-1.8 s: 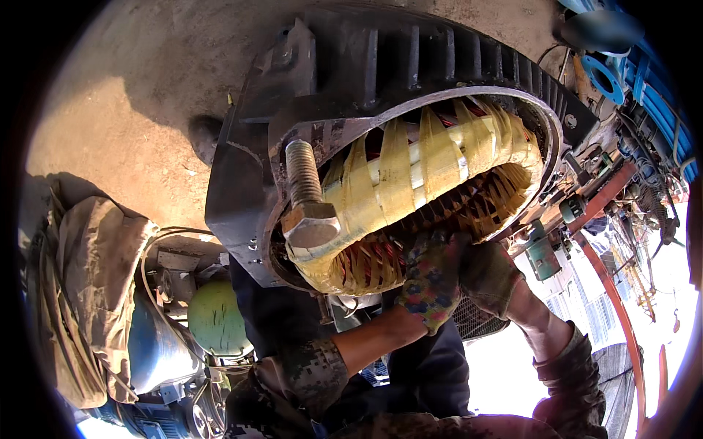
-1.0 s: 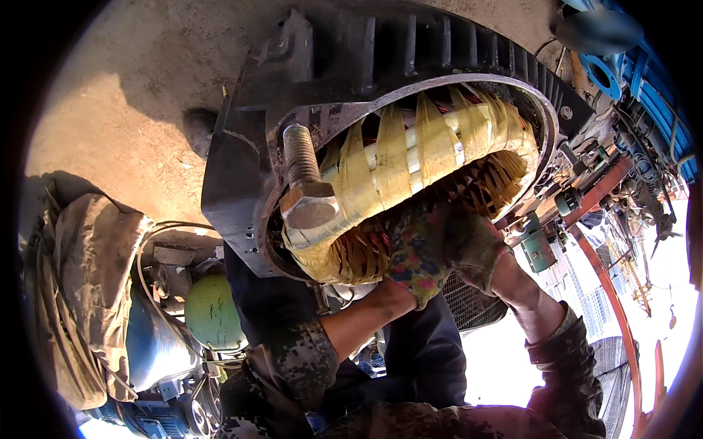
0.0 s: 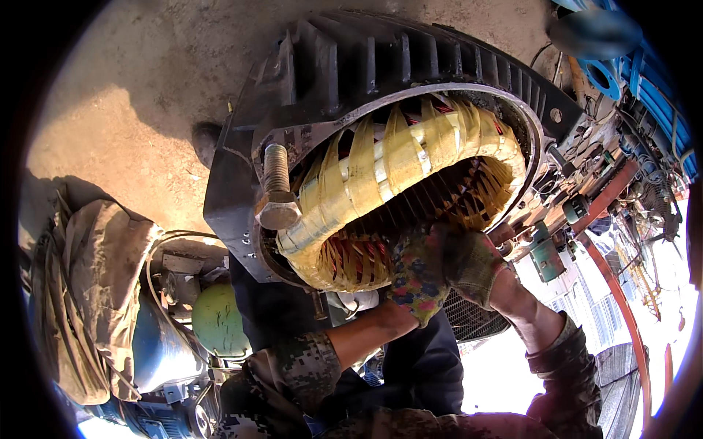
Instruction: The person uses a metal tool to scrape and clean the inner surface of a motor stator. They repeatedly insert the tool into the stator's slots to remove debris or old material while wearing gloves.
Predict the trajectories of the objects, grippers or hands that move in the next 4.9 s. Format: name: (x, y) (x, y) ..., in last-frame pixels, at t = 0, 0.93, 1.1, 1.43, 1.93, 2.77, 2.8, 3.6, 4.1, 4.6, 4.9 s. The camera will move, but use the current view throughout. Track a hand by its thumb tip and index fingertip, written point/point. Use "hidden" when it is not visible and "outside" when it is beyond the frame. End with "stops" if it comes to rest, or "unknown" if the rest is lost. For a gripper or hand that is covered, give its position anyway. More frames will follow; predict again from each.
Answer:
left hand: (447, 293)/(456, 261) (447, 275)/(454, 242) (444, 285)/(451, 255) (442, 292)/(449, 262) (438, 295)/(446, 270) (437, 279)/(442, 254) (438, 276)/(442, 250) (440, 258)/(436, 240) (437, 265)/(429, 243) (438, 290)/(441, 253) (436, 277)/(432, 232)
right hand: (458, 289)/(448, 275) (461, 285)/(454, 273) (464, 299)/(449, 279) (460, 270)/(444, 251) (454, 267)/(446, 246) (456, 284)/(443, 260) (455, 283)/(442, 259) (440, 268)/(432, 254) (431, 260)/(426, 251) (434, 264)/(428, 255) (428, 261)/(422, 255)

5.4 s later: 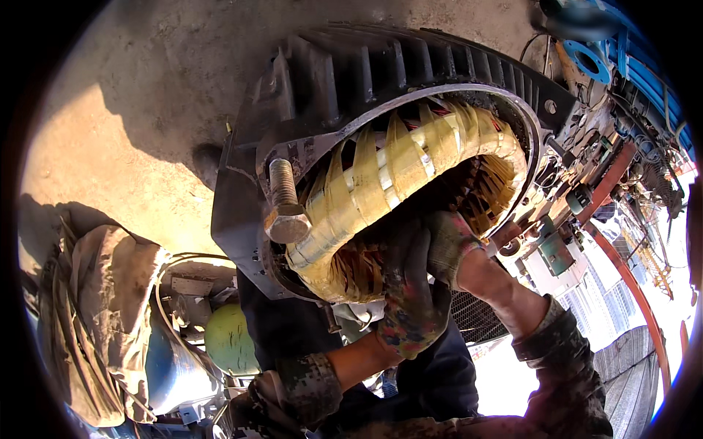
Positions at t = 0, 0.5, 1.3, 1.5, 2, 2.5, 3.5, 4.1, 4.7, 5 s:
finned motor stator with yellow windings: (384, 165) (387, 166) (352, 162) (450, 182) (431, 178) (466, 170) (462, 157) (450, 161) (440, 160) (444, 159)
thin metal scraping tool: hidden (436, 318) (378, 317) (377, 317) (397, 308) hidden hidden hidden (400, 247) hidden
left hand: (451, 277)/(431, 232) (442, 292)/(450, 263) (395, 216)/(347, 219) (452, 214)/(418, 214) (368, 77)/(319, 37) (357, 76)/(374, 41) (343, 78)/(350, 30) (361, 87)/(363, 62) (399, 65)/(360, 51) (391, 68)/(356, 58)
right hand: (430, 252)/(420, 239) (435, 342)/(424, 334) (387, 343)/(370, 336) (384, 339)/(370, 329) (413, 334)/(405, 307) (376, 261)/(372, 261) (391, 247)/(375, 240) (381, 279)/(376, 264) (420, 269)/(410, 265) (414, 272)/(414, 264)

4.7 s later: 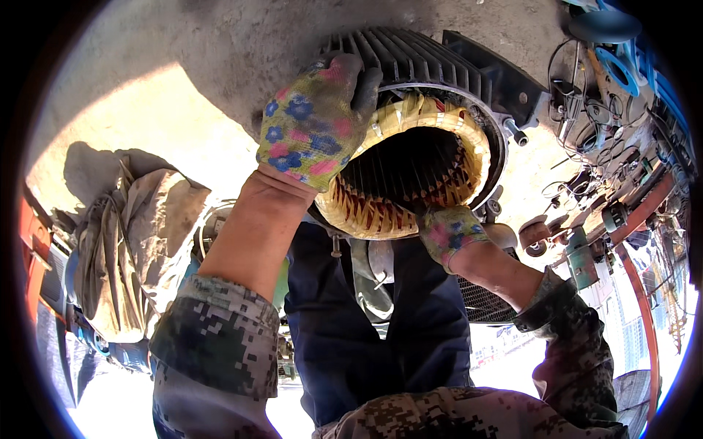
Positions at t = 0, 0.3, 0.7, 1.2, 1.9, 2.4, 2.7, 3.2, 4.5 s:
finned motor stator with yellow windings: (406, 134) (409, 134) (406, 128) (412, 128) (399, 131) (401, 132) (402, 127) (387, 127) (392, 138)
left hand: (383, 81)/(363, 73) (379, 83)/(362, 76) (363, 90)/(368, 74) (378, 86)/(375, 72) (377, 72)/(370, 62) (393, 73)/(384, 62) (397, 71)/(388, 61) (370, 78)/(367, 69) (373, 82)/(368, 71)
right hand: (423, 228)/(418, 225) (417, 229)/(420, 224) (395, 178)/(399, 178) (401, 179)/(401, 178) (423, 224)/(427, 219) (434, 236)/(440, 231) (433, 231)/(438, 225) (402, 196)/(406, 193) (421, 217)/(420, 212)

